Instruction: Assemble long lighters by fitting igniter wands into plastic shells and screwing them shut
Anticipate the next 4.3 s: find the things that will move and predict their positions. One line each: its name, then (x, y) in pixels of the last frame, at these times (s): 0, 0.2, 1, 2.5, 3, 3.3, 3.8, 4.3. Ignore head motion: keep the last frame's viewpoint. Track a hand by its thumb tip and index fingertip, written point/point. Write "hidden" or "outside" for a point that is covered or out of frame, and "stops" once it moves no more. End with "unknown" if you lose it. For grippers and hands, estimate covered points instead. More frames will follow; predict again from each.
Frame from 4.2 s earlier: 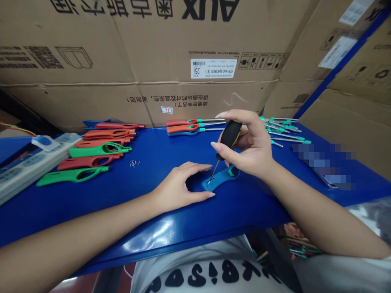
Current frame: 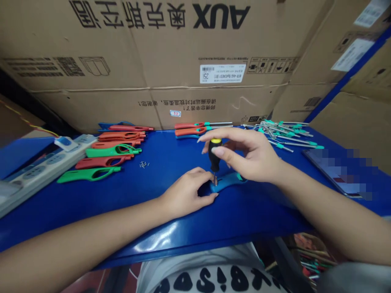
black and yellow screwdriver: (214, 159) (213, 157) (217, 154) (223, 157) (218, 155) (220, 156) (219, 159) (227, 156)
left hand: (216, 194)/(217, 187) (213, 191)/(214, 184) (217, 190)/(222, 178) stops
right hand: (217, 151)/(203, 143) (215, 152)/(202, 138) (219, 149)/(207, 132) (222, 152)/(209, 137) (224, 147)/(206, 131) (225, 153)/(205, 139) (220, 154)/(206, 138) (217, 155)/(209, 138)

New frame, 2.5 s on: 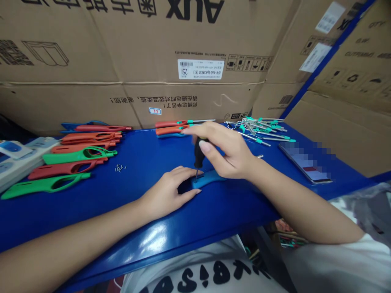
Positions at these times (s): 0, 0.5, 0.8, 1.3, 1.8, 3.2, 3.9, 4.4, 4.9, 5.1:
blue long lighter: (213, 176) (214, 176) (214, 175) (213, 176) (215, 176) (215, 175) (216, 175) (215, 179) (216, 178) (207, 181)
right hand: (198, 150)/(185, 135) (200, 145)/(180, 129) (201, 151)/(180, 138) (196, 152)/(181, 137) (193, 154)/(185, 136) (197, 143)/(180, 135) (192, 150)/(187, 139) (187, 165)/(183, 151) (191, 153)/(181, 147) (185, 159)/(180, 150)

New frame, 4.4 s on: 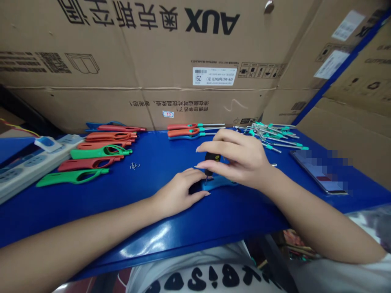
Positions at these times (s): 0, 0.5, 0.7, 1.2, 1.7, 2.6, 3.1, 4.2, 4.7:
black and yellow screwdriver: (211, 161) (213, 159) (214, 160) (219, 157) (227, 149) (260, 114) (258, 117) (257, 120) (243, 135)
blue long lighter: (224, 181) (226, 181) (216, 184) (221, 182) (221, 179) (195, 140) stops
left hand: (210, 193)/(213, 181) (210, 192)/(213, 181) (207, 191)/(212, 181) (207, 191)/(212, 181) (203, 187)/(210, 178) (175, 147)/(175, 142) (177, 147)/(177, 142) (176, 147)/(174, 139) (176, 151)/(175, 141)
right hand: (201, 166)/(198, 152) (205, 155)/(196, 149) (199, 160)/(194, 152) (205, 158)/(192, 145) (209, 145)/(195, 136) (240, 120)/(241, 119) (240, 124)/(239, 125) (244, 126)/(243, 126) (237, 143)/(239, 141)

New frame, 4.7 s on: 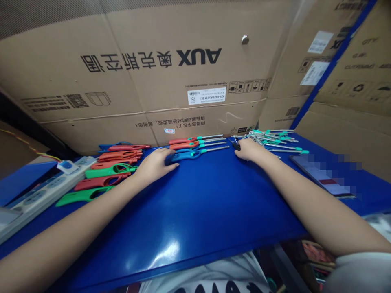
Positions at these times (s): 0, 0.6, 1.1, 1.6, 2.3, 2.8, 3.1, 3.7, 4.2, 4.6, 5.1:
green plastic shell half: (83, 195) (83, 195) (94, 194) (189, 219) (195, 176) (195, 179) (198, 174) (193, 177) (185, 179) stops
green plastic shell half: (83, 197) (83, 197) (94, 197) (191, 221) (197, 179) (196, 181) (196, 181) (202, 195) (203, 192) (203, 192) (194, 189)
metal igniter wand with wires: hidden hidden hidden hidden hidden hidden hidden hidden hidden (257, 141) (250, 134)
left hand: (178, 164)/(177, 155) (122, 176)/(118, 165) (80, 204)/(91, 192) (174, 221)/(185, 216) (188, 184)/(190, 180) (190, 191)/(190, 180) (189, 190)/(189, 179) (187, 184)/(188, 177) (194, 199)/(200, 191) (193, 201)/(194, 193) (186, 196)/(187, 192)
right hand: (236, 152)/(238, 149) (231, 145)/(238, 144) (226, 141)/(227, 142) (212, 219)/(196, 196) (211, 183)/(210, 175) (214, 178)/(217, 177) (212, 166)/(213, 168) (215, 172)/(217, 174) (258, 149)/(256, 144) (257, 149)/(256, 148) (252, 140)/(252, 138)

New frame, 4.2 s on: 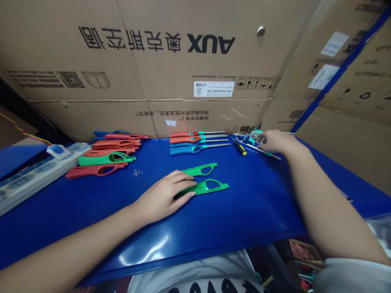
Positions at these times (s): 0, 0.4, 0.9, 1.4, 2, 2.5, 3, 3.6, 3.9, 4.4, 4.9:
green plastic shell half: (203, 188) (203, 188) (194, 184) (184, 183) (184, 187) (187, 187) stops
metal igniter wand with wires: hidden (259, 141) (253, 133) (222, 147) (214, 165) (214, 176) (212, 183) (210, 184) (210, 184) (210, 184) (199, 186)
left hand: (193, 194)/(200, 187) (193, 196)/(194, 188) (185, 190)/(186, 186) (174, 190)/(179, 181) (182, 197)/(185, 181) (185, 179)/(191, 182) (183, 182)/(186, 182) (182, 184)/(185, 185) stops
right hand: (259, 149)/(258, 144) (259, 149)/(257, 148) (255, 139)/(255, 137) (225, 152)/(225, 152) (217, 169)/(215, 169) (218, 183)/(218, 180) (216, 188)/(219, 185) (214, 182)/(216, 187) (217, 181)/(218, 188) (216, 182)/(219, 189) (198, 192)/(195, 189)

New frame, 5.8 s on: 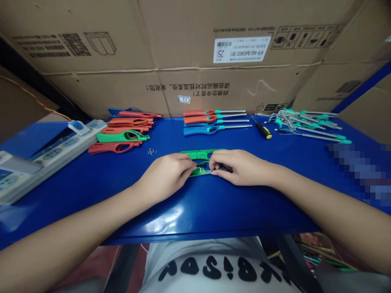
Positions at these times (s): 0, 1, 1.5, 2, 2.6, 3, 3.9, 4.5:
metal igniter wand with wires: (214, 171) (220, 169) (224, 167) (225, 167) (224, 167) (224, 167) (221, 167) (221, 166)
left hand: (194, 168)/(196, 172) (199, 178)/(202, 166) (203, 179)/(205, 168) (203, 180)/(207, 168) (202, 180)/(205, 171) (202, 179)/(212, 175) (199, 179)/(208, 176) (199, 179)/(208, 176)
right hand: (216, 172)/(214, 173) (212, 164)/(219, 171) (213, 165)/(213, 167) (212, 166)/(213, 169) (216, 168)/(217, 171) (219, 171)/(220, 172) stops

